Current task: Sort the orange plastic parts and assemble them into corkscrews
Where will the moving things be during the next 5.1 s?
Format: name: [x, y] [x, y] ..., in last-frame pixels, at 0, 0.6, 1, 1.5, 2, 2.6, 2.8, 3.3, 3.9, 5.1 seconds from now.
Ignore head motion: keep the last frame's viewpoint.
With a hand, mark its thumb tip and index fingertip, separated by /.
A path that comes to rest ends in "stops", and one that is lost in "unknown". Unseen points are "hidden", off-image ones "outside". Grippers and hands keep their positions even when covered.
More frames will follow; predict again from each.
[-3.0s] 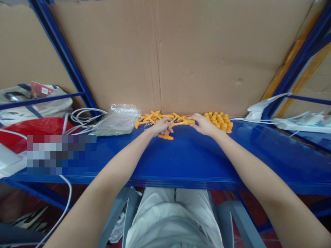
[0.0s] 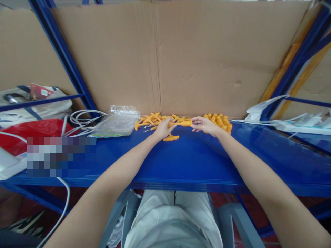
orange T-handle corkscrew: [172, 124] [172, 124] [172, 124] [172, 124] [172, 123] [172, 123] [172, 123] [172, 122] [172, 122] [199, 105]
orange plastic sleeve: [186, 124] [186, 124] [187, 124] [187, 124] [186, 123] [186, 123] [186, 123] [185, 123] [186, 123] [198, 117]
right hand: [190, 126]/[189, 121] [190, 124]/[190, 125] [189, 127]/[190, 121] [188, 118]/[192, 128] [186, 121]/[191, 127] [185, 122]/[190, 125] [186, 119]/[191, 128] [185, 121]/[187, 126] [184, 124]/[188, 126] [198, 113]/[195, 112]

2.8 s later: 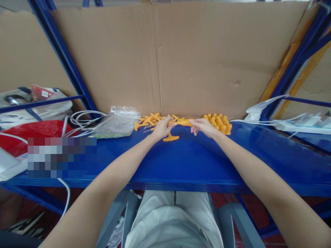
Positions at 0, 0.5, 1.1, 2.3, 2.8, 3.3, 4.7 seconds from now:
orange T-handle corkscrew: [172, 123] [172, 123] [172, 123] [199, 105] [199, 108] stops
orange plastic sleeve: [186, 123] [185, 123] [185, 123] [197, 117] stops
left hand: [175, 124]/[173, 122] [174, 124]/[173, 123] [174, 124]/[173, 122] [174, 127]/[178, 125] [188, 124]/[194, 123] [187, 126]/[191, 127] [187, 133]/[182, 136]
right hand: [186, 119]/[191, 128] [185, 121]/[187, 126] [184, 124]/[187, 127] [198, 114]/[195, 113] [198, 116]/[194, 114] [200, 114]/[196, 113] [199, 129]/[201, 127]

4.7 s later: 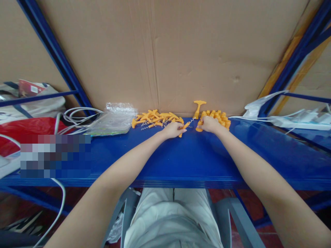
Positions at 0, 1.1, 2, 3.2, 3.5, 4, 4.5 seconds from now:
orange T-handle corkscrew: [184, 129] [177, 121] [173, 124] stops
orange plastic sleeve: [200, 126] [190, 123] [187, 123] stops
left hand: [185, 130]/[181, 133] [177, 122]/[177, 121] [174, 125]/[173, 126] [174, 125]/[172, 124] stops
right hand: [198, 126]/[200, 124] [187, 125]/[183, 121] [187, 123]/[187, 119] [186, 123]/[187, 120] [186, 117]/[190, 127] [185, 122]/[187, 122] [186, 121]/[188, 125]

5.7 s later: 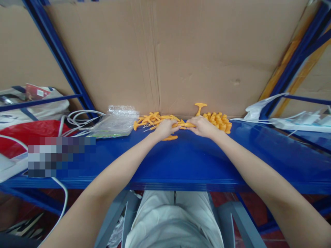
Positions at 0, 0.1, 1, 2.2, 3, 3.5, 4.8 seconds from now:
orange T-handle corkscrew: [176, 125] [177, 126] [177, 124] [176, 125] [182, 110] [192, 106] [195, 106]
orange plastic sleeve: [190, 125] [190, 126] [191, 124] [190, 126] [192, 120] [190, 117] [192, 117]
left hand: [178, 126]/[176, 128] [179, 127]/[177, 128] [179, 125]/[178, 127] [177, 126]/[176, 126] [176, 119]/[177, 110] [176, 126]/[177, 124] [175, 129]/[177, 130]
right hand: [187, 127]/[187, 127] [186, 128]/[188, 129] [188, 127]/[189, 128] [186, 121]/[183, 124] [182, 117]/[187, 118] [186, 112]/[188, 113] [192, 113]/[194, 113]

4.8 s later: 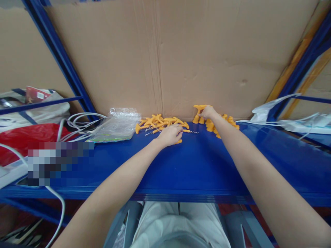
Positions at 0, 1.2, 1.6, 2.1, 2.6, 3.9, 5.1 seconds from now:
orange plastic sleeve: hidden [205, 130] [203, 128] [200, 128] [195, 129] stops
right hand: [195, 115]/[198, 116] [204, 126]/[205, 125] [202, 129]/[200, 125] [200, 130]/[195, 126] [192, 132]/[189, 127] [194, 125]/[197, 131] [193, 129]/[194, 128]

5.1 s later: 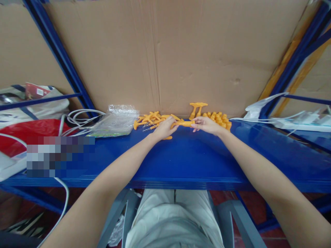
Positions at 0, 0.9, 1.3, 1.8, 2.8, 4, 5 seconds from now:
orange T-handle corkscrew: [176, 124] [176, 124] [177, 124] [179, 124] hidden [190, 106] [189, 106]
orange plastic sleeve: [188, 124] [187, 124] [188, 125] [185, 124] hidden [186, 117] [185, 116]
orange T-handle corkscrew: hidden hidden hidden hidden [181, 122] [181, 122] [184, 131]
left hand: [177, 125]/[176, 125] [177, 125]/[176, 126] [176, 126]/[176, 126] [178, 125]/[180, 123] [174, 129]/[176, 123] [173, 129]/[174, 129] [180, 132]/[180, 136]
right hand: [188, 126]/[189, 124] [187, 122]/[190, 128] [187, 122]/[187, 126] [181, 125]/[182, 125] unknown

